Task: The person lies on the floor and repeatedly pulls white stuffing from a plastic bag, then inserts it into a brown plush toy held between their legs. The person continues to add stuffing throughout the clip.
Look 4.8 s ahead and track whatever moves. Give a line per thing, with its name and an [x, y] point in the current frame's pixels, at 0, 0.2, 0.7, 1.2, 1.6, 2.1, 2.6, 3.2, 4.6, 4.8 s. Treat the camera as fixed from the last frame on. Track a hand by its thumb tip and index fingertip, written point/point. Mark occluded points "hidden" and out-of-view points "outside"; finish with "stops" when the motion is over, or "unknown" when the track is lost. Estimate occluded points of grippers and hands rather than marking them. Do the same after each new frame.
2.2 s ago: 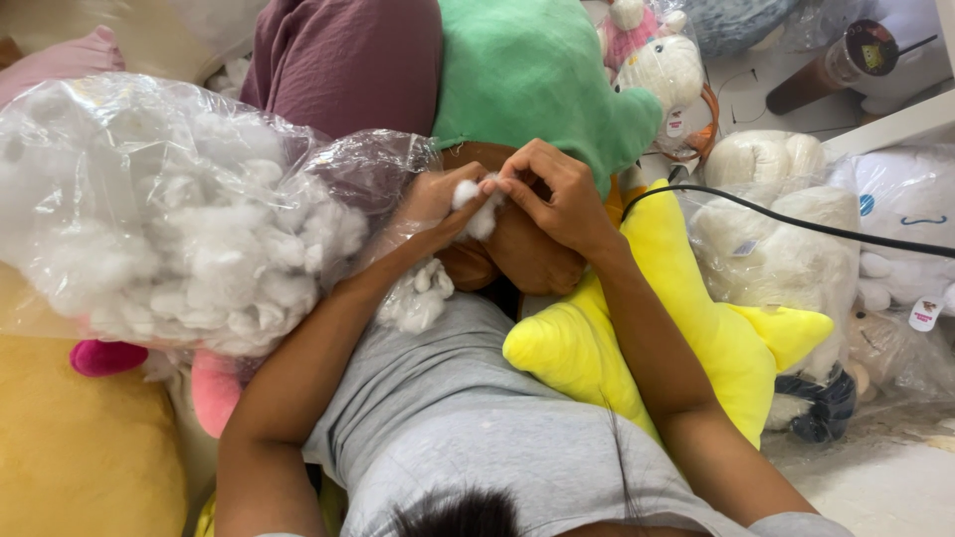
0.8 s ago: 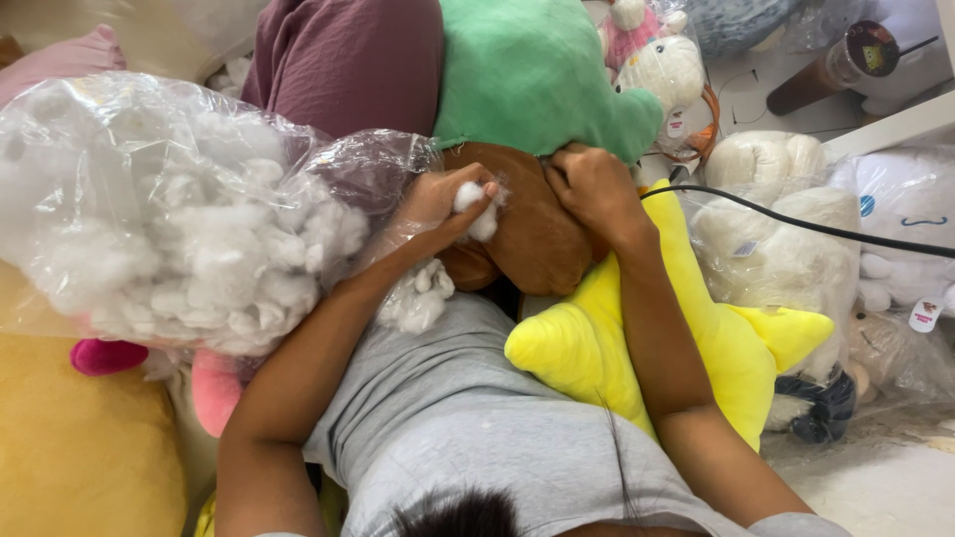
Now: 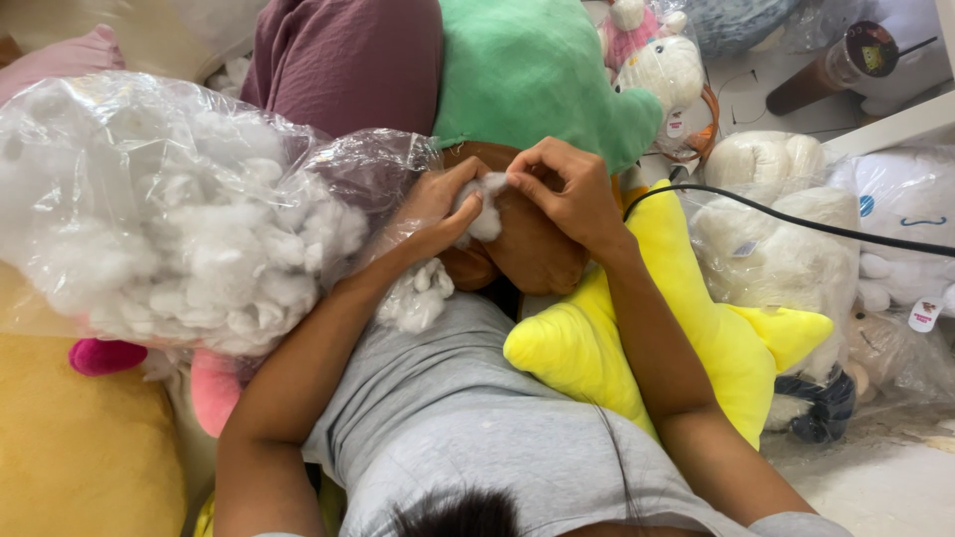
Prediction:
right hand: [507, 176]/[511, 170] [507, 178]/[511, 175] [533, 147]/[535, 148] [595, 112]/[597, 125] [553, 171]/[560, 166] [575, 169]/[569, 170] [519, 163]/[542, 183] [512, 163]/[543, 202] [537, 143]/[540, 142] [569, 127]/[577, 124]

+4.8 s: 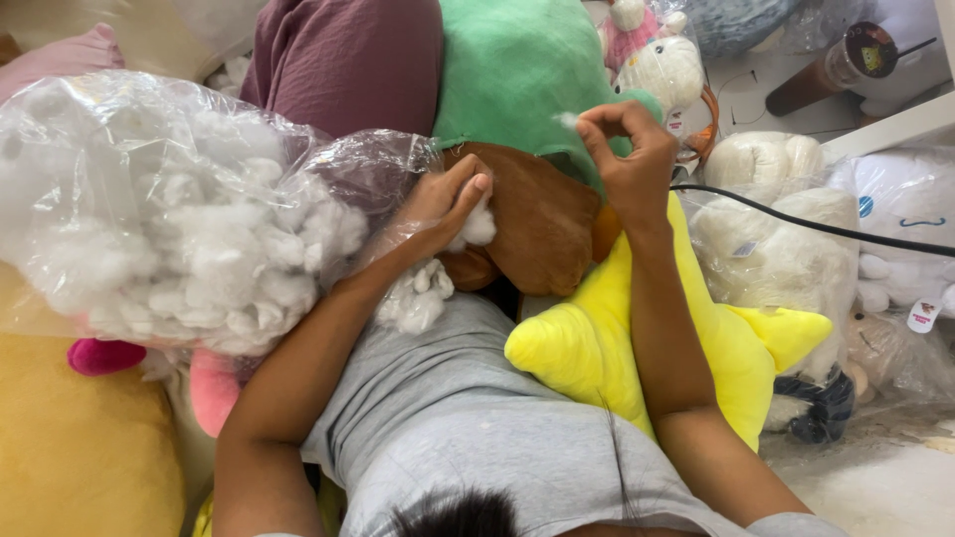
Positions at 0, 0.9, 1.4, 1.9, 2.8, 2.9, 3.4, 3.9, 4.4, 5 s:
wad of white stuffing: [476, 218] [470, 185] [477, 191] [473, 191] [485, 190] stops
left hand: [487, 177]/[487, 188] [481, 172]/[471, 129] [497, 188]/[497, 182] [456, 160]/[482, 171] [488, 182]/[502, 168] [488, 183]/[501, 170] [493, 186]/[501, 183] [485, 178]/[484, 183] [483, 179]/[481, 179] [494, 185]/[488, 191]
right hand: [570, 126]/[578, 123] [495, 182]/[491, 164] [507, 163]/[510, 158] [562, 129]/[564, 126] [498, 183]/[495, 153] [498, 182]/[494, 156] [508, 165]/[517, 168] [603, 106]/[610, 117] [561, 171]/[554, 172] [506, 170]/[507, 168]

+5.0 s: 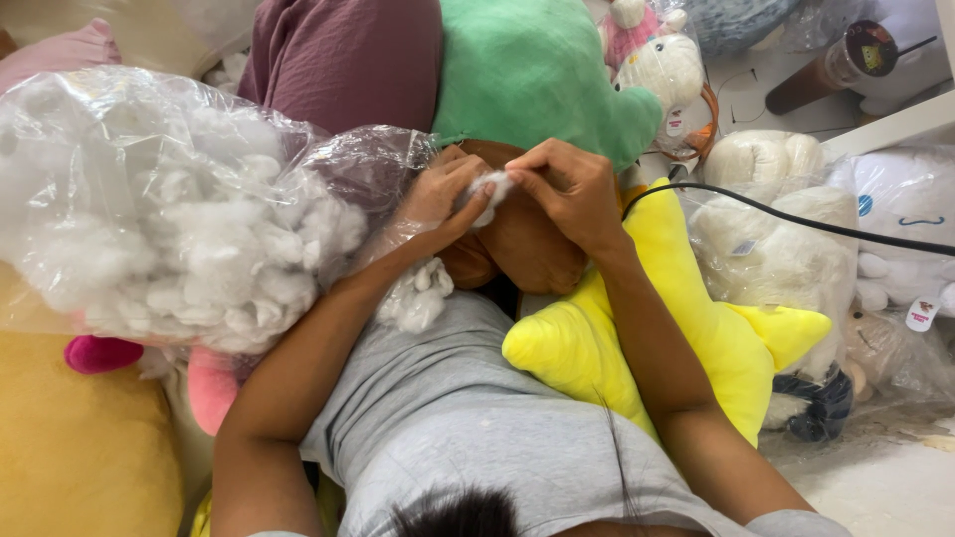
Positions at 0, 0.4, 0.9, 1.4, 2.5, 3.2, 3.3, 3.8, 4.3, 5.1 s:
right hand: [508, 170]/[509, 168] [596, 111]/[598, 118] [560, 149]/[545, 153] [482, 192]/[488, 162] [569, 119]/[572, 102] [569, 145]/[550, 152] [554, 149]/[536, 149] [494, 182]/[511, 191] [542, 149]/[547, 185] [556, 171]/[570, 182]

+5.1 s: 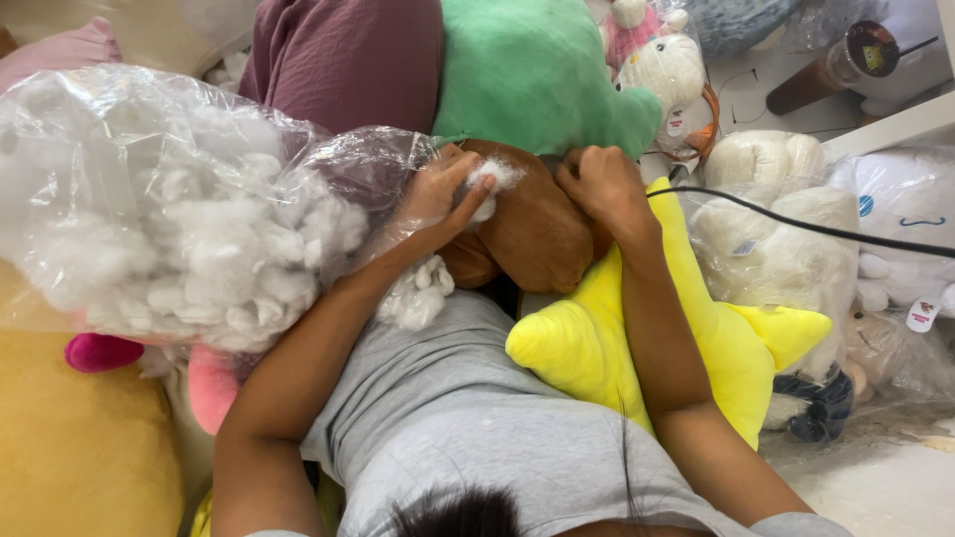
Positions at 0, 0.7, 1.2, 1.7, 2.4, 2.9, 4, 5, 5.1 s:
left hand: [491, 178]/[485, 184] [493, 180]/[487, 184] [484, 173]/[477, 183] [490, 176]/[477, 188] [488, 173]/[478, 185] [476, 160]/[472, 177] [479, 163]/[473, 178] [494, 179]/[484, 190] [494, 178]/[484, 189]
right hand: [557, 171]/[570, 182] [543, 164]/[546, 177] [532, 151]/[542, 154] [498, 178]/[512, 196] [538, 149]/[547, 194] [587, 122]/[586, 158] [538, 146]/[548, 160] [527, 152]/[535, 185] [535, 145]/[541, 181]

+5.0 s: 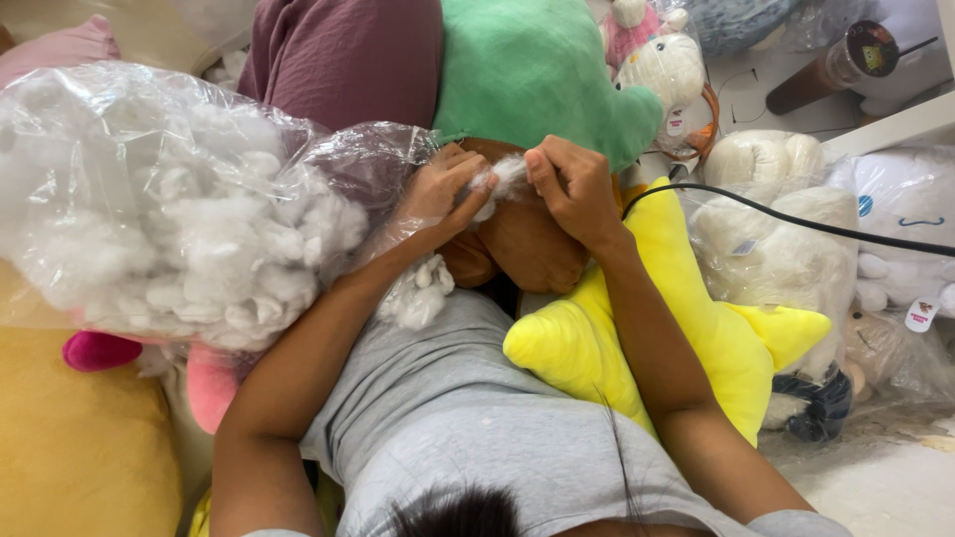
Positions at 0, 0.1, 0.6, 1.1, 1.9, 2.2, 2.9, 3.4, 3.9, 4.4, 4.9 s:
right hand: [527, 151]/[535, 184] [536, 144]/[542, 180] [610, 106]/[600, 134] [555, 178]/[573, 180] [536, 142]/[535, 167] [497, 170]/[509, 184] [613, 100]/[604, 138] [560, 181]/[583, 185] [522, 163]/[537, 183] [490, 187]/[508, 177] [479, 193]/[500, 202]

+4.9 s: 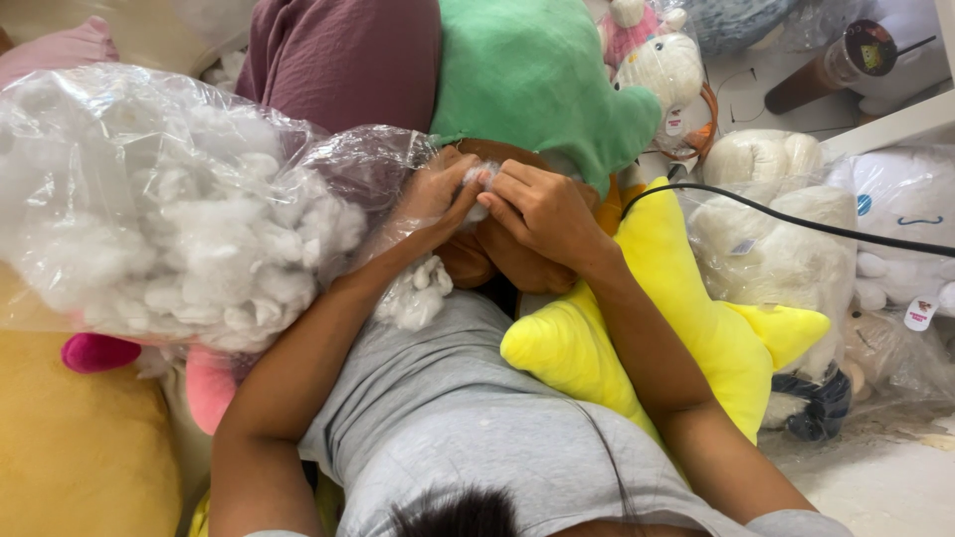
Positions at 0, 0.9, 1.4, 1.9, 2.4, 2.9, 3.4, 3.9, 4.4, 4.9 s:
right hand: [477, 194]/[499, 202] [551, 174]/[576, 185] [488, 178]/[500, 174] [569, 121]/[564, 147] [554, 174]/[567, 182] [493, 176]/[504, 173] [535, 144]/[540, 178] [543, 171]/[556, 180] [529, 145]/[532, 161] [522, 149]/[525, 165]

